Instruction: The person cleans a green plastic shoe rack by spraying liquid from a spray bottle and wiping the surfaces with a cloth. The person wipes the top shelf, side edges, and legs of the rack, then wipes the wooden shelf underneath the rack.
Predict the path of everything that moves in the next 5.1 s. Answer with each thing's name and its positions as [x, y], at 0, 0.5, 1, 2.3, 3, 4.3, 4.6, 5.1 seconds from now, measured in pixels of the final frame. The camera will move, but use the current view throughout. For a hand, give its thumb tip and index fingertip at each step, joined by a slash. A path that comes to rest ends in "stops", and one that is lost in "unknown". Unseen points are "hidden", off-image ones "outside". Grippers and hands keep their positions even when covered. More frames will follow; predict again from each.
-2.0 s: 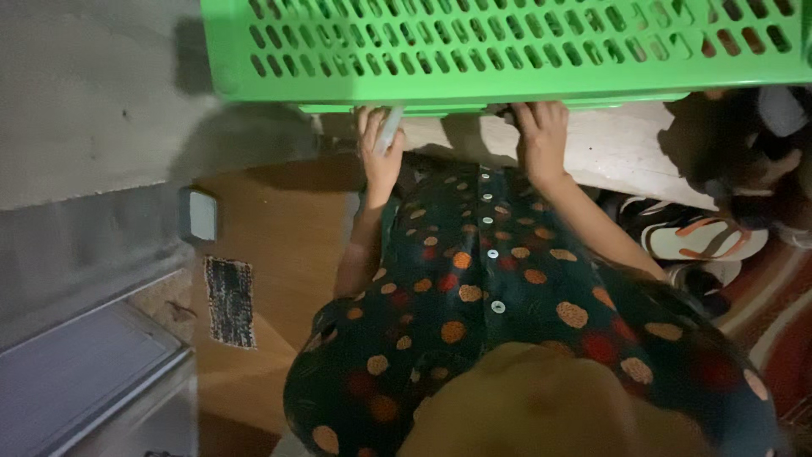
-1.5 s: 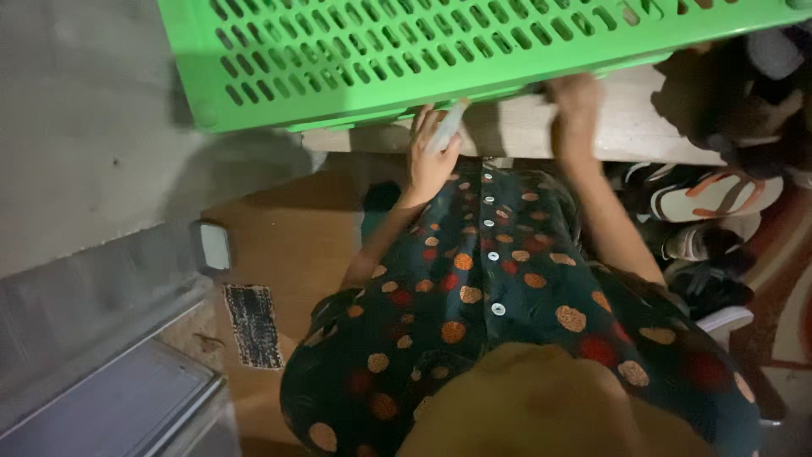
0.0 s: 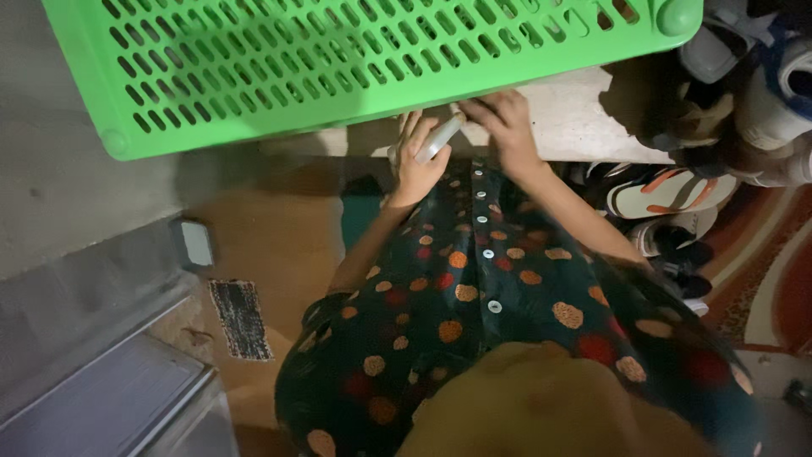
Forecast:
small translucent spray bottle: [439, 137] [433, 139] [459, 140] [456, 141] [447, 153] [426, 145] [423, 146] [416, 138]
dark cleaning cloth: [472, 112] [542, 89] [555, 81] [524, 90] [503, 92] [455, 85] [472, 82] [468, 101]
left hand: [443, 142]/[436, 124] [435, 143]/[431, 128] [459, 147]/[455, 127] [457, 148]/[454, 126] [451, 153]/[448, 142] [435, 140]/[434, 134] [430, 142]/[430, 135] [425, 133]/[421, 123]
right hand: [486, 114]/[472, 97] [557, 110]/[549, 78] [568, 72]/[597, 45] [529, 89]/[526, 66] [518, 98]/[505, 71] [482, 99]/[466, 65] [494, 85]/[473, 60] [474, 104]/[465, 98]

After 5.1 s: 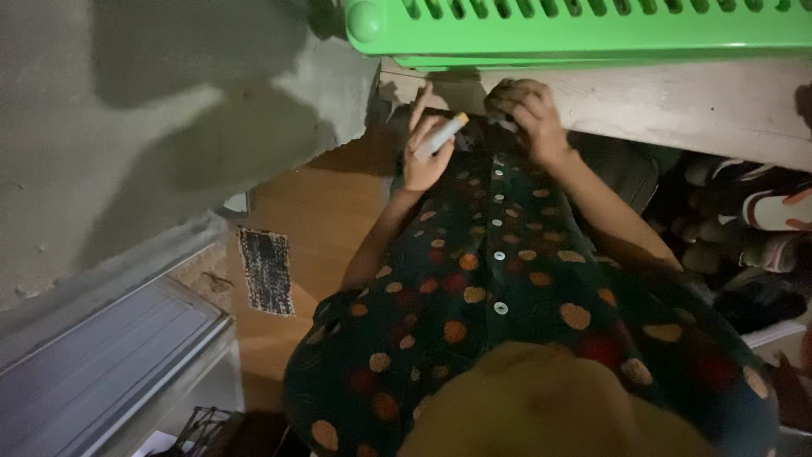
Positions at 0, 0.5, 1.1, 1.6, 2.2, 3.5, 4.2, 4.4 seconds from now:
small translucent spray bottle: [440, 137] [423, 125] [421, 121] [425, 130] [445, 126] [461, 129] [467, 128] [467, 130]
dark cleaning cloth: [500, 104] [447, 84] [413, 68] [495, 96] [539, 108] [562, 98] [545, 98] [554, 108]
left hand: [450, 133]/[447, 122] [434, 122]/[429, 118] [432, 119]/[422, 110] [436, 130]/[426, 114] [454, 132]/[449, 120] [469, 135]/[462, 121] [476, 134]/[469, 120] [475, 135]/[469, 121]
right hand: [505, 108]/[496, 102] [461, 68]/[452, 43] [442, 89]/[428, 72] [509, 88]/[504, 66] [547, 93]/[550, 78] [581, 89]/[569, 70] [563, 104]/[558, 74] [564, 121]/[563, 91]

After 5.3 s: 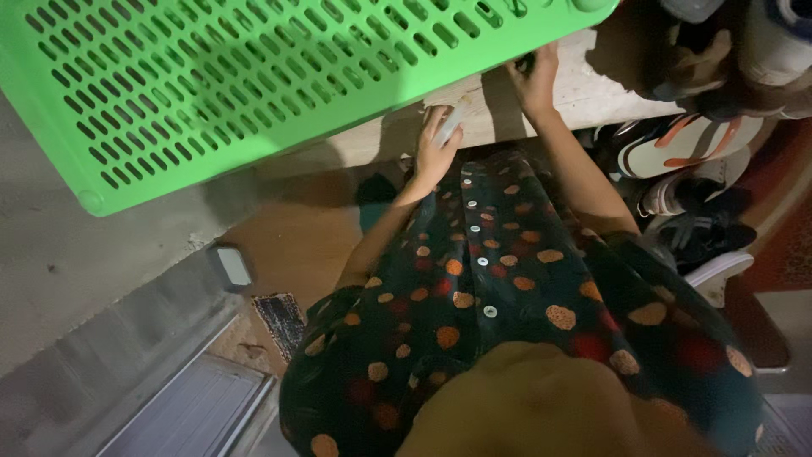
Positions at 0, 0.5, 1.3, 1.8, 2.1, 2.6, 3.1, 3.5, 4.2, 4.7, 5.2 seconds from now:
small translucent spray bottle: [449, 123] [448, 121] [444, 122] [445, 124] [444, 125] [445, 126] [453, 123] [451, 120] [447, 114] [429, 125] [427, 123]
dark cleaning cloth: [524, 63] [513, 66] [514, 71] [507, 77] [526, 69] [514, 75] [480, 85] [507, 74] [470, 94] [501, 94] [454, 95]
left hand: [459, 127]/[452, 112] [457, 127]/[450, 111] [453, 127]/[446, 112] [453, 129]/[444, 115] [451, 130]/[444, 116] [452, 133]/[446, 117] [460, 130]/[450, 112] [462, 123]/[453, 110] [457, 117]/[447, 107] [440, 123]/[429, 115] [440, 123]/[432, 115]
right hand: [509, 58]/[526, 36] [520, 77]/[524, 48] [512, 64]/[510, 52] [531, 90]/[518, 58] [514, 70]/[537, 38] [517, 68]/[519, 53] [505, 89]/[492, 59] [511, 82]/[501, 49] [479, 85]/[468, 70] [505, 74]/[497, 54] [449, 87]/[450, 74]

